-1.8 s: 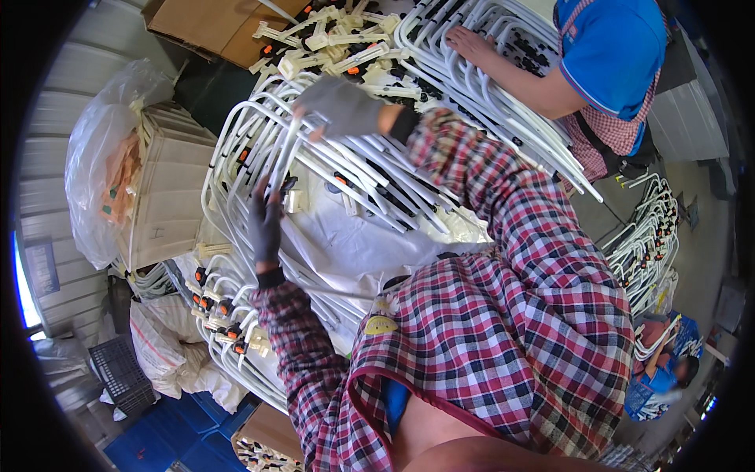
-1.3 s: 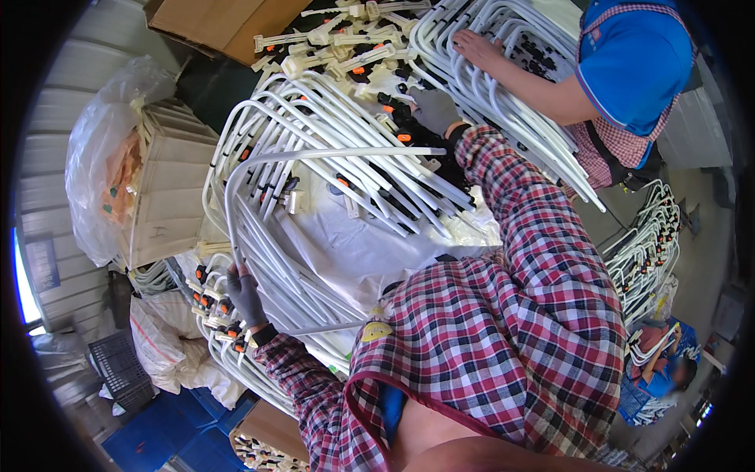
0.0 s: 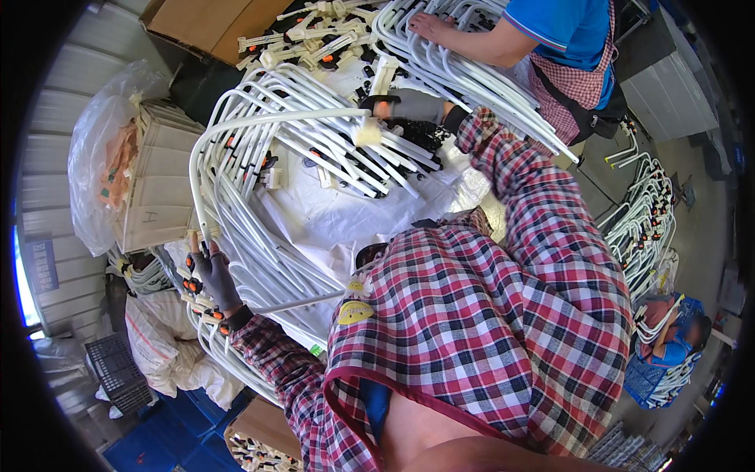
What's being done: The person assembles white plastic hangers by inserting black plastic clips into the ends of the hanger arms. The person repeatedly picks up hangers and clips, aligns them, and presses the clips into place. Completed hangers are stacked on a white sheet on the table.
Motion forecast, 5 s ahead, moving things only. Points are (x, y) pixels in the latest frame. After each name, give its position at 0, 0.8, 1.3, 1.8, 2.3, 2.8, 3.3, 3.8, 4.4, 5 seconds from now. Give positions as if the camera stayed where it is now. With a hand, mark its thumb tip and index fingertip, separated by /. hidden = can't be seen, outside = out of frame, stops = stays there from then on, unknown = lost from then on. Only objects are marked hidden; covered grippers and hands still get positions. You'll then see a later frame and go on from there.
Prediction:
white U-shaped hanger tube: (205, 242) (229, 202) (211, 272) (203, 228) (199, 259) (199, 254) (289, 188) (354, 145) (342, 136) (278, 173)
cream bracket with black and orange knob: (377, 107) (224, 203) (213, 284) (199, 232) (196, 267) (194, 265) (269, 190) (341, 158) (332, 155) (266, 163)
small black plastic clip: hidden hidden (399, 74) (435, 120) (435, 125) (418, 134) (300, 148) (354, 128) (321, 134) (292, 141)
left hand: (211, 241)/(197, 228) (239, 205)/(231, 191) (219, 282)/(222, 284) (210, 230)/(204, 224) (208, 264)/(200, 253) (205, 262)/(196, 246) (279, 215)/(283, 148) (348, 188)/(336, 98) (327, 168)/(329, 124) (277, 173)/(285, 127)
right hand: (376, 113)/(380, 114) (361, 36)/(366, 36) (393, 80)/(402, 74) (440, 113)/(431, 120) (442, 120)/(418, 129) (421, 148)/(408, 144) (334, 139)/(334, 119) (414, 149)/(426, 116) (447, 151)/(451, 148) (331, 125)/(325, 114)

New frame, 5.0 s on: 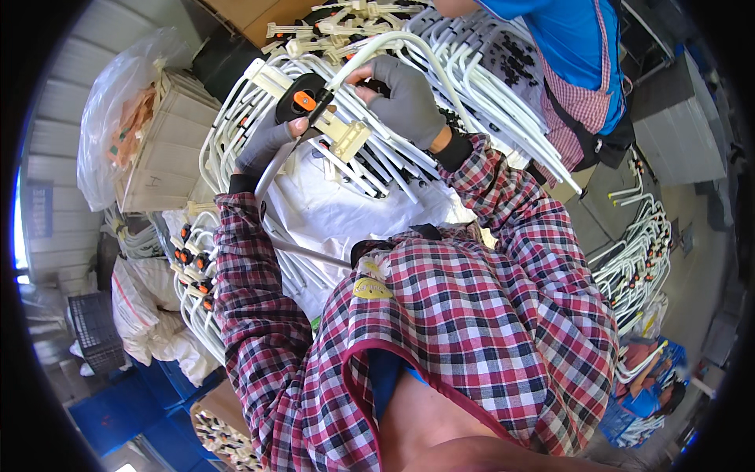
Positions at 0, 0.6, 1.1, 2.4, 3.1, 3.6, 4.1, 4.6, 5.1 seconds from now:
white U-shaped hanger tube: (310, 118) (304, 123) (313, 113) (219, 304) (209, 331) (205, 339) (232, 337) (207, 311) (249, 307)
cream bracket with black and orange knob: (304, 103) (293, 110) (296, 109) (215, 299) (203, 332) (202, 341) (228, 338) (204, 312) (249, 305)
white U-shaped hanger tube: hidden hidden hidden (246, 145) (246, 145) (248, 150) (248, 162) (104, 88) (238, 158)
left hand: (307, 120)/(317, 91) (300, 124)/(315, 94) (313, 131)/(314, 94) (292, 308)/(275, 300) (261, 313)/(237, 315) (195, 258)/(172, 261) (226, 331)/(236, 345) (212, 296)/(212, 309) (175, 250)/(175, 232)
right hand: (360, 94)/(356, 84) (335, 110)/(321, 88) (330, 94)/(344, 74) (372, 220)/(372, 215) (353, 161)/(343, 140) (323, 133)/(325, 108) (330, 115)/(339, 132) (367, 95)/(364, 133) (524, 121)/(520, 153)

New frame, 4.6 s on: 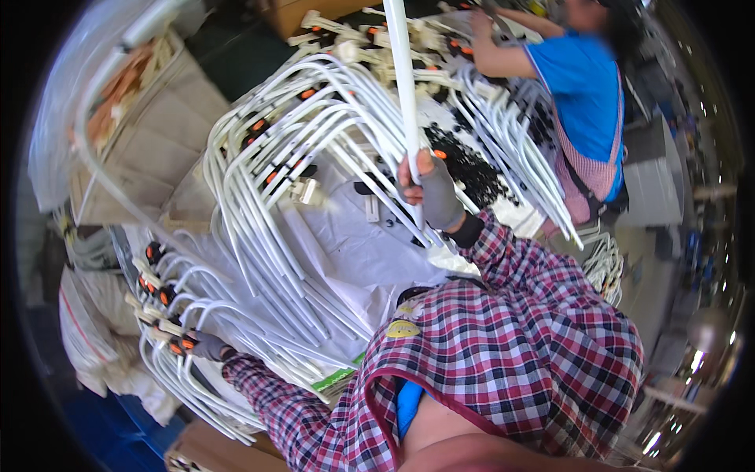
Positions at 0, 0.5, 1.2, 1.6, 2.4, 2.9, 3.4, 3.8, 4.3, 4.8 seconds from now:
white U-shaped hanger tube: (186, 342) (287, 364) stops
cream bracket with black and orange knob: (183, 343) (286, 362) stops
white U-shaped hanger tube: (120, 50) (318, 203) (234, 251) (231, 294) (217, 256) (245, 244) (392, 160) (233, 279) (215, 282) (212, 274)
cream bracket with black and orange knob: (439, 155) (439, 155) (439, 155) (439, 155) hidden hidden hidden (439, 170) (473, 155) (465, 174)
small black plastic clip: hidden hidden hidden (446, 149) (480, 184) (513, 210) hidden hidden hidden hidden
left hand: (188, 325)/(186, 338) (171, 283)/(165, 258) (252, 258)/(255, 269) (251, 298)/(254, 309) (242, 267)/(242, 256) (287, 255)/(266, 230) (414, 180)/(401, 145) (251, 286)/(252, 281) (237, 288)/(228, 277) (235, 283)/(217, 265)
right hand: (427, 149)/(406, 183) (539, 187)/(527, 211) (447, 151)/(440, 138) (450, 156)/(449, 148) (474, 190)/(468, 189) (514, 217)/(501, 218) (410, 178)/(408, 165) (440, 164)/(437, 156) (474, 142)/(470, 143) (460, 178)/(447, 168)

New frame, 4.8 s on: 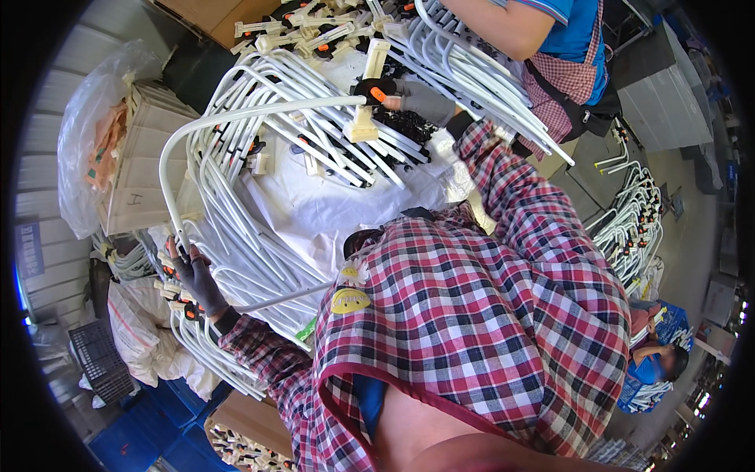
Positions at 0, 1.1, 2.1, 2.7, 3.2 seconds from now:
white U-shaped hanger tube: (185, 245) (198, 223) (183, 232) (193, 220) (310, 182)
cream bracket with black and orange knob: (373, 93) (198, 231) (183, 244) (188, 231) (291, 187)
small black plastic clip: hidden hidden (417, 104) (437, 143) (327, 167)
left hand: (189, 247)/(177, 236) (205, 226)/(199, 222) (190, 237)/(184, 229) (194, 231)/(194, 211) (290, 243)/(304, 141)
right hand: (381, 100)/(373, 94) (421, 84)/(415, 75) (406, 113)/(397, 114) (430, 162)/(435, 153) (359, 136)/(371, 131)

